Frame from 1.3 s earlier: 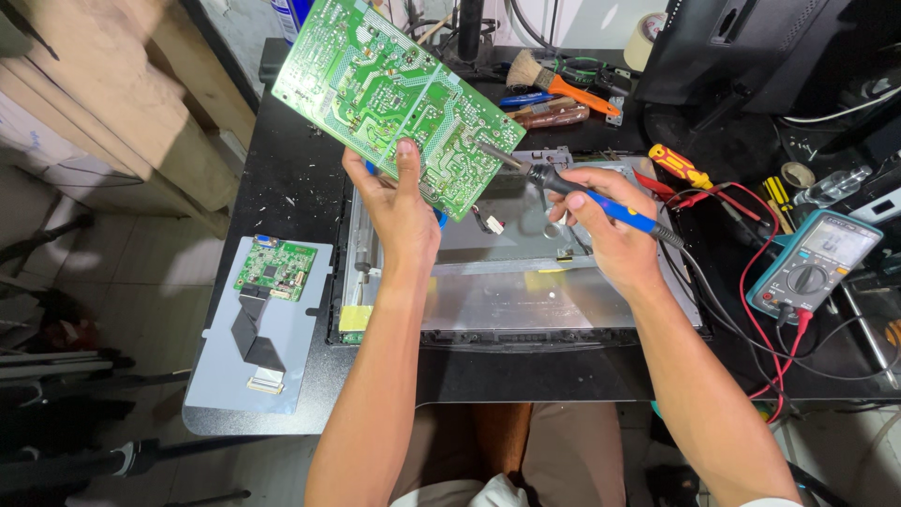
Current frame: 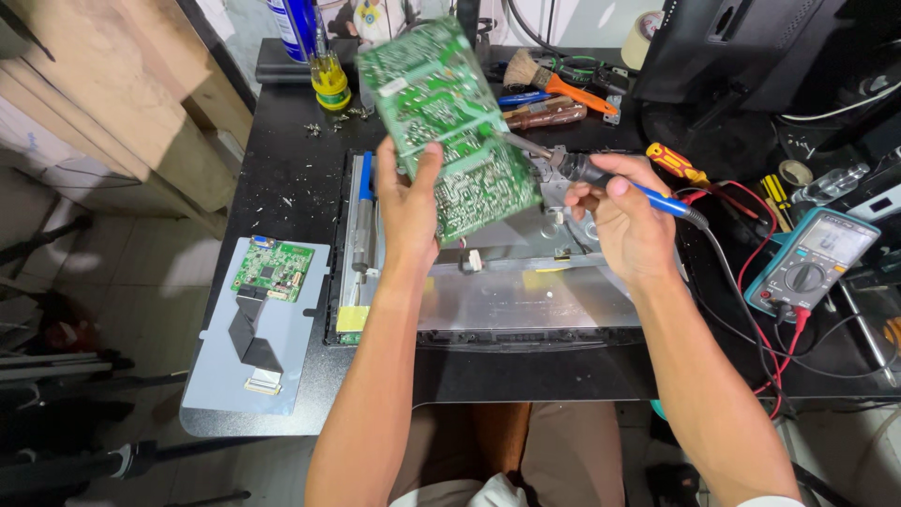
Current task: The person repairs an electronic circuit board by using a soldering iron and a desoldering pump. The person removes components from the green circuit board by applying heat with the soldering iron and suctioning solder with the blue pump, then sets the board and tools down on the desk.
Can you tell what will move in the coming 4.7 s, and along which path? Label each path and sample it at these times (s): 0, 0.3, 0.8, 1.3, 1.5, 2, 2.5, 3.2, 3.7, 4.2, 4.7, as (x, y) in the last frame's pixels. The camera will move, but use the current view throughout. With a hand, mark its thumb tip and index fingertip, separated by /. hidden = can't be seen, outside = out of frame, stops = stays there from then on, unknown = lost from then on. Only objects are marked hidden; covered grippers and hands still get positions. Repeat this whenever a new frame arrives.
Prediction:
large green circuit board: (446, 131) (478, 149) (500, 190) (501, 194) (502, 194) (502, 194) (499, 193) (513, 184) (494, 180) (465, 173) (461, 172)
blue-handled soldering iron: (602, 177) (609, 180) (624, 173) (626, 171) (626, 169) (634, 172) (621, 155) (566, 183) (538, 174) (505, 198) (512, 193)
left hand: (434, 146)/(415, 127) (463, 159)/(450, 139) (485, 190)/(477, 179) (476, 192)/(458, 200) (468, 189)/(448, 197) (452, 186)/(434, 180) (461, 186)/(447, 182) (526, 202)/(449, 155) (469, 162)/(463, 153) (442, 142)/(481, 159) (450, 150)/(478, 169)
right hand: (619, 185)/(601, 163) (628, 185)/(609, 166) (637, 182)/(623, 158) (648, 180)/(632, 158) (656, 169)/(631, 159) (663, 165)/(636, 165) (632, 157)/(617, 139) (546, 203)/(545, 177) (506, 211)/(514, 182) (475, 241)/(486, 205) (482, 235)/(504, 203)

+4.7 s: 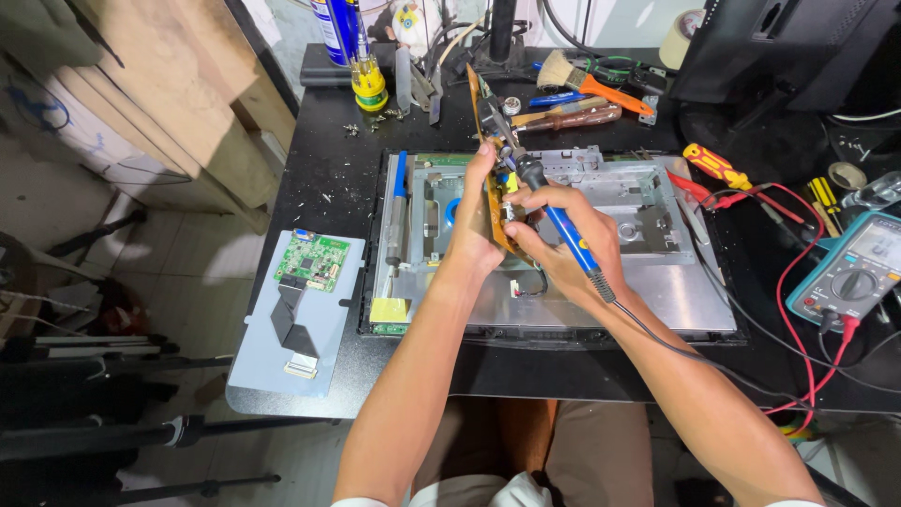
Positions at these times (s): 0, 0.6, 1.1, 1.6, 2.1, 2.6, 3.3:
large green circuit board: (491, 169) (511, 168) (511, 169) (510, 171) (520, 151) (536, 188) (535, 192)
blue-handled soldering iron: (541, 190) (566, 186) (566, 185) (569, 186) (681, 164) (705, 152) (680, 149)
left hand: (481, 149)/(507, 168) (490, 151)/(532, 162) (485, 152)/(531, 168) (482, 151)/(531, 163) (498, 168)/(471, 145) (513, 189)/(486, 153) (448, 154)/(443, 145)
right hand: (510, 231)/(533, 200) (509, 238)/(557, 185) (513, 231)/(560, 180) (518, 231)/(560, 183) (671, 164)/(670, 143) (709, 144)/(698, 125) (678, 143)/(682, 140)

